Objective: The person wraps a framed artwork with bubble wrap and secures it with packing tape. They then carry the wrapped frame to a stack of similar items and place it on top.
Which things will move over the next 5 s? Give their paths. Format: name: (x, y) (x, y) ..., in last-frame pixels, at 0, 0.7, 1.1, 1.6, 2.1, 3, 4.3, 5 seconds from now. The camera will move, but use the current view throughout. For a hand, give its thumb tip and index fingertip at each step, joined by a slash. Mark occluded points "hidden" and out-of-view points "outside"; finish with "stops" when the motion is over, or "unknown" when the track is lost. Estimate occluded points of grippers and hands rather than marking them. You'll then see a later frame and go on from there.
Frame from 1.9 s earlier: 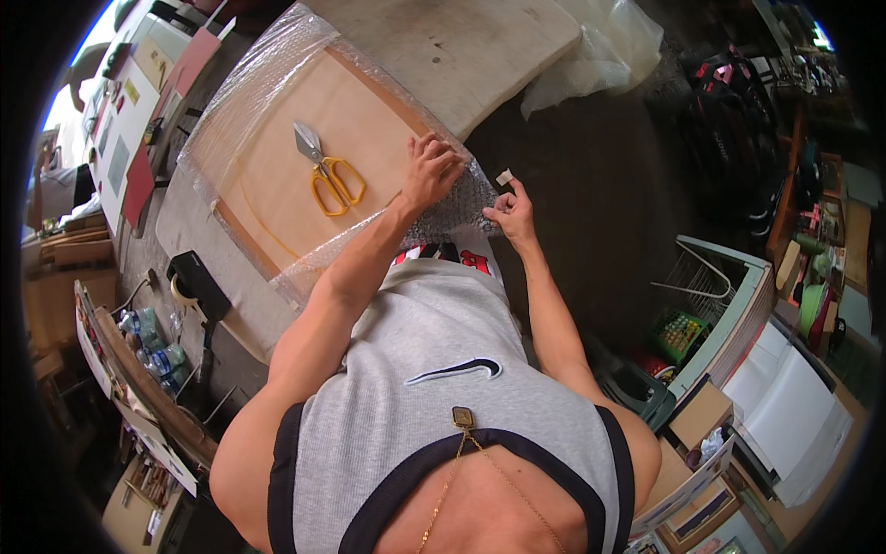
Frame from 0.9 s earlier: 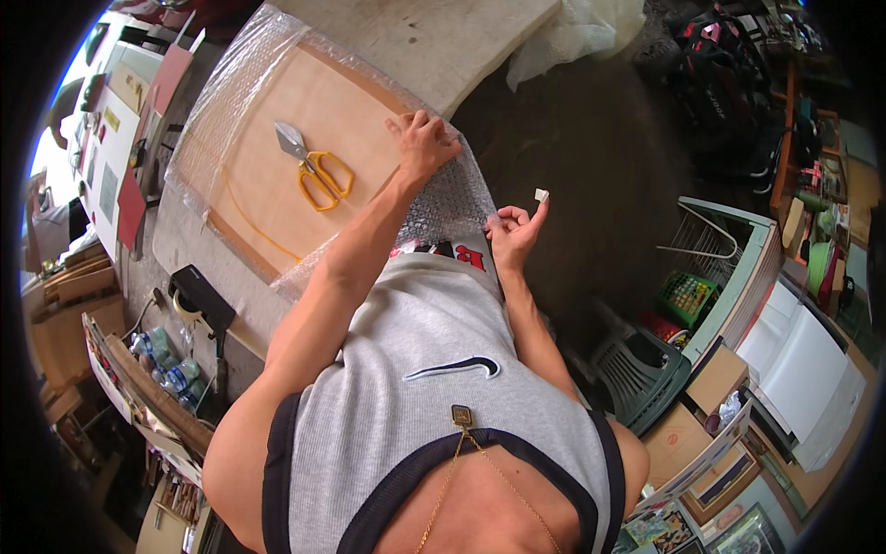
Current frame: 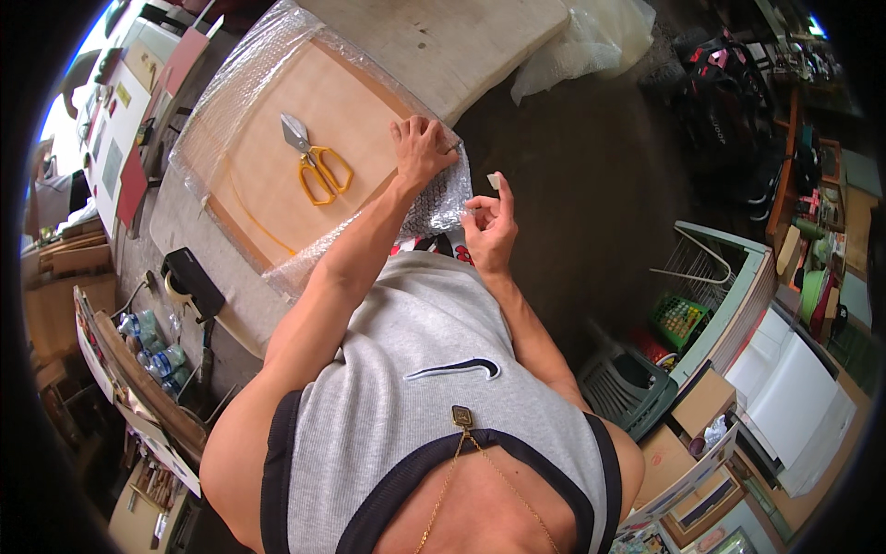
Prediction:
bubble-wrapped picture frame: (316, 152) (298, 155) (301, 152) (303, 153) (303, 153) (303, 154) (309, 156) (311, 154)
small piece of beige tape: (494, 180) (385, 96) (366, 71) (359, 69) (356, 73) (361, 62) (401, 86) (397, 83)
left hand: (452, 154)/(439, 131) (420, 121)/(416, 110) (403, 100)/(404, 98) (397, 100)/(396, 95) (394, 97)/(396, 92) (394, 95)/(397, 96) (400, 94)/(392, 83) (405, 100)/(394, 84)
right hand: (467, 214)/(501, 175) (420, 124)/(402, 84) (404, 97)/(380, 61) (401, 99)/(366, 67) (403, 99)/(363, 73) (401, 92)/(368, 68) (407, 92)/(414, 88) (408, 91)/(410, 84)

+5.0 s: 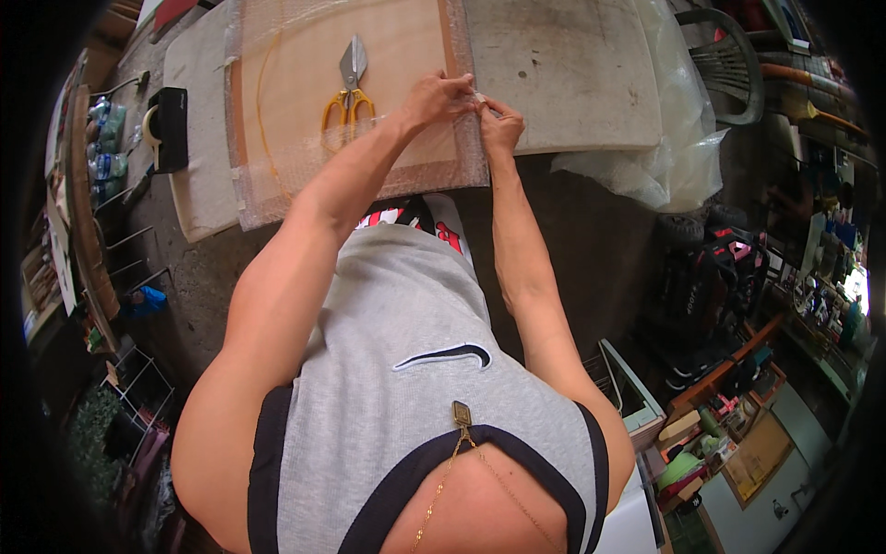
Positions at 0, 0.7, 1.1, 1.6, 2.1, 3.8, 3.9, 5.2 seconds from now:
small piece of beige tape: (479, 98) (477, 101) (474, 103) (475, 103) (482, 102) (451, 121) stops
left hand: (470, 107)/(472, 85) (472, 106)/(473, 79) (464, 112)/(461, 91) (251, 212)/(248, 218) (227, 211)/(240, 209) (268, 209)/(278, 231) (269, 210)/(278, 231) (260, 212)/(262, 232)
right hand: (478, 101)/(485, 96) (486, 92)/(488, 97) (490, 95)/(492, 99) (494, 96)/(497, 99) (498, 95)/(495, 99) (255, 108)/(271, 96) (237, 121)/(252, 109) (446, 133)/(456, 135)

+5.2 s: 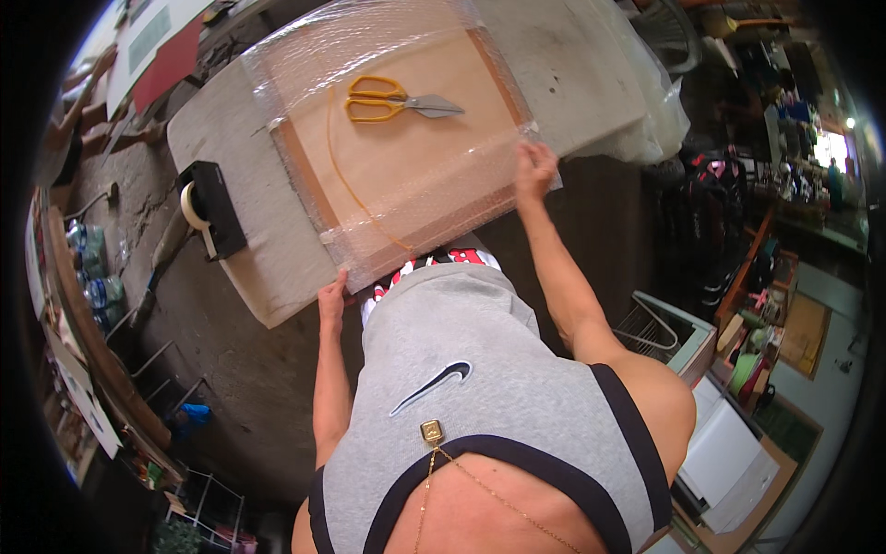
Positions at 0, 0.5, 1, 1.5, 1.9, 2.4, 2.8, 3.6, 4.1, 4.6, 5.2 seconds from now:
bubble-wrapped picture frame: (399, 138) (392, 136) (386, 147) (385, 144) (382, 143) (381, 132) (385, 126) (397, 127) (397, 127) (391, 133) (386, 121)
yellow-handled scissors: (407, 102) (407, 102) (407, 102) (407, 102) (407, 102) (407, 102) (407, 102) (491, 79) (587, 71) (585, 64) (585, 64)
small piece of beige tape: hidden (543, 157) (529, 172) (525, 174) (514, 180) hidden hidden hidden hidden hidden hidden
left hand: (342, 271)/(348, 292) (328, 273)/(335, 278) (308, 278)/(312, 286) (303, 278)/(307, 285) (304, 277)/(308, 283) (315, 276)/(311, 295) (323, 271)/(325, 301) (296, 129)/(263, 126) (310, 146)/(280, 153) (354, 188)/(333, 183) (349, 248)/(321, 257)
right hand: (514, 150)/(520, 150) (539, 157)/(541, 158) (530, 176)/(542, 172) (534, 166)/(532, 174) (514, 172)/(504, 175) (526, 168)/(517, 171) (444, 148)/(444, 132) (502, 99)/(499, 70) (585, 81)/(591, 64) (429, 93)/(427, 81) (304, 118)/(321, 120)

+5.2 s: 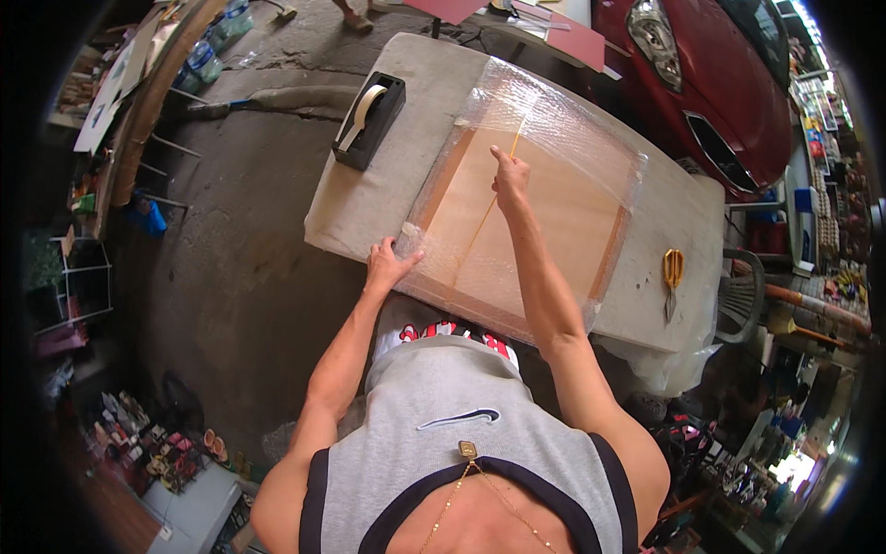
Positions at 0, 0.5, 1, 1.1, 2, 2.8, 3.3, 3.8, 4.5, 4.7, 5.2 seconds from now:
bubble-wrapped picture frame: (523, 205) (607, 244) (679, 334) (661, 345) (421, 292) (253, 313) (203, 370) (213, 446) (242, 507) (250, 519) (270, 532)
left hand: (420, 257)/(391, 241) (501, 384)/(522, 350) (480, 362)/(482, 343) (466, 361)/(465, 347) (344, 410)/(352, 411) (306, 432)/(316, 428) (264, 467)/(268, 465) (291, 496)/(294, 491) (291, 535)/(294, 529) (298, 545)/(298, 541) outside
right hand: (492, 147)/(499, 161) (664, 182)/(667, 206) (712, 460)/(738, 416) (677, 505)/(703, 460) (461, 365)/(462, 347) (279, 338)/(275, 328) (212, 376)/(212, 373) (202, 440)/(202, 437) (225, 506)/(227, 505) (230, 518)/(231, 516) (254, 529)/(253, 525)

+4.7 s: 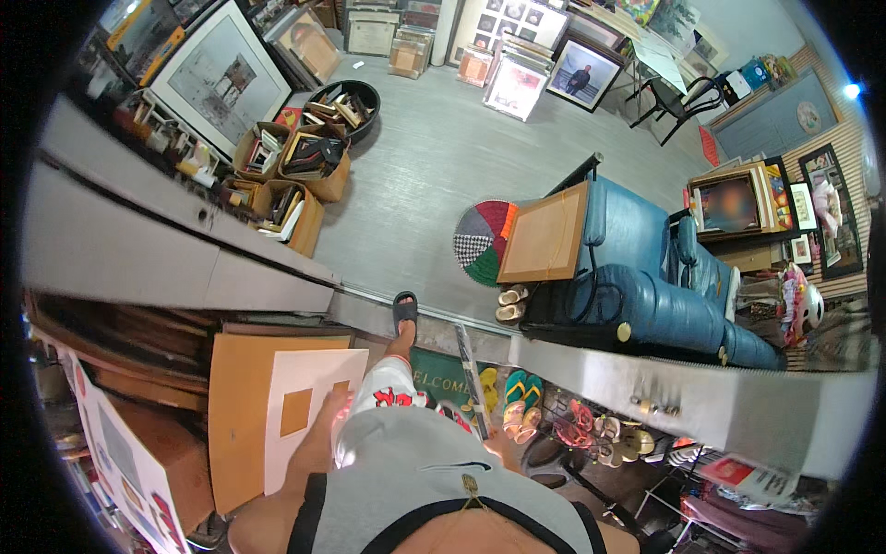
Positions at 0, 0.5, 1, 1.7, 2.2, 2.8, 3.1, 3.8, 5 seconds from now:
bubble-wrapped picture frame: (471, 377) (474, 267) (491, 190) (518, 147) (559, 103) (509, 29) (473, 9) outside outside
left hand: (351, 390)/(351, 397) (332, 226)/(331, 231) (372, 166)/(372, 173) (471, 52)/(467, 58) (475, 60)/(467, 64) (491, 30)/(498, 21) (450, 7)/(451, 8) outside outside
right hand: (481, 445)/(484, 436) (475, 347)/(481, 344) (475, 235)/(485, 236) (496, 168)/(503, 175) (541, 119)/(544, 122) (515, 29)/(521, 35) (507, 15)/(511, 16) (513, 33)/(506, 26) (506, 58)/(512, 51)

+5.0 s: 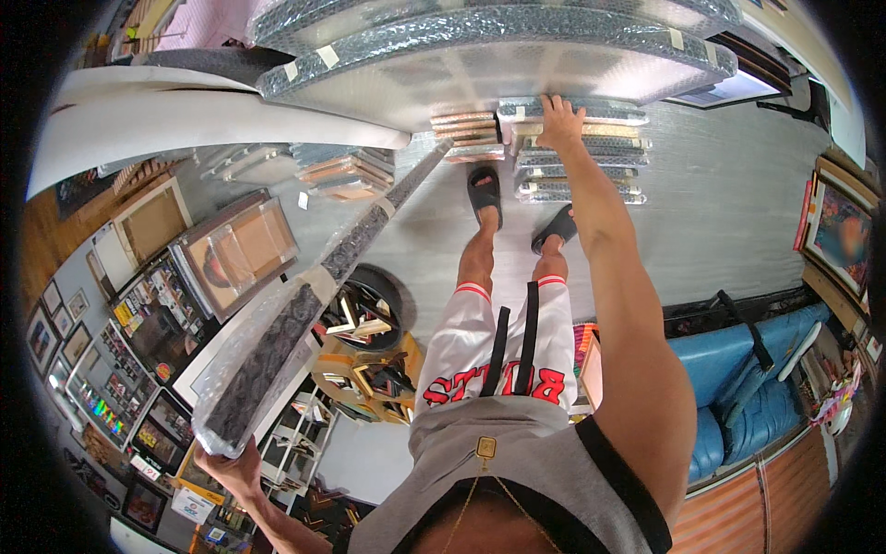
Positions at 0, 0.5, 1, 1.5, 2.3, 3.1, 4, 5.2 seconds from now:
bubble-wrapped picture frame: (312, 294) (314, 278) (346, 306) (370, 307) (365, 289) (540, 432) (699, 474) (784, 259)
bunch of small wrapped frames: (579, 152) (579, 152) (580, 167) (581, 196) (580, 152) (589, 173) stops
left hand: (240, 431)/(217, 424) (238, 417)/(206, 412) (300, 424)/(293, 417) (331, 418)/(325, 417) (313, 415)/(307, 406) (403, 503)/(412, 506) (689, 456)/(695, 455) (718, 99)/(717, 52)
right hand: (542, 143)/(545, 97) (539, 136)/(546, 100) (550, 144)/(550, 122) (550, 186)/(554, 156) (546, 177)/(557, 150) (583, 351)/(584, 339) (652, 543)/(677, 502) (798, 329)/(802, 324)

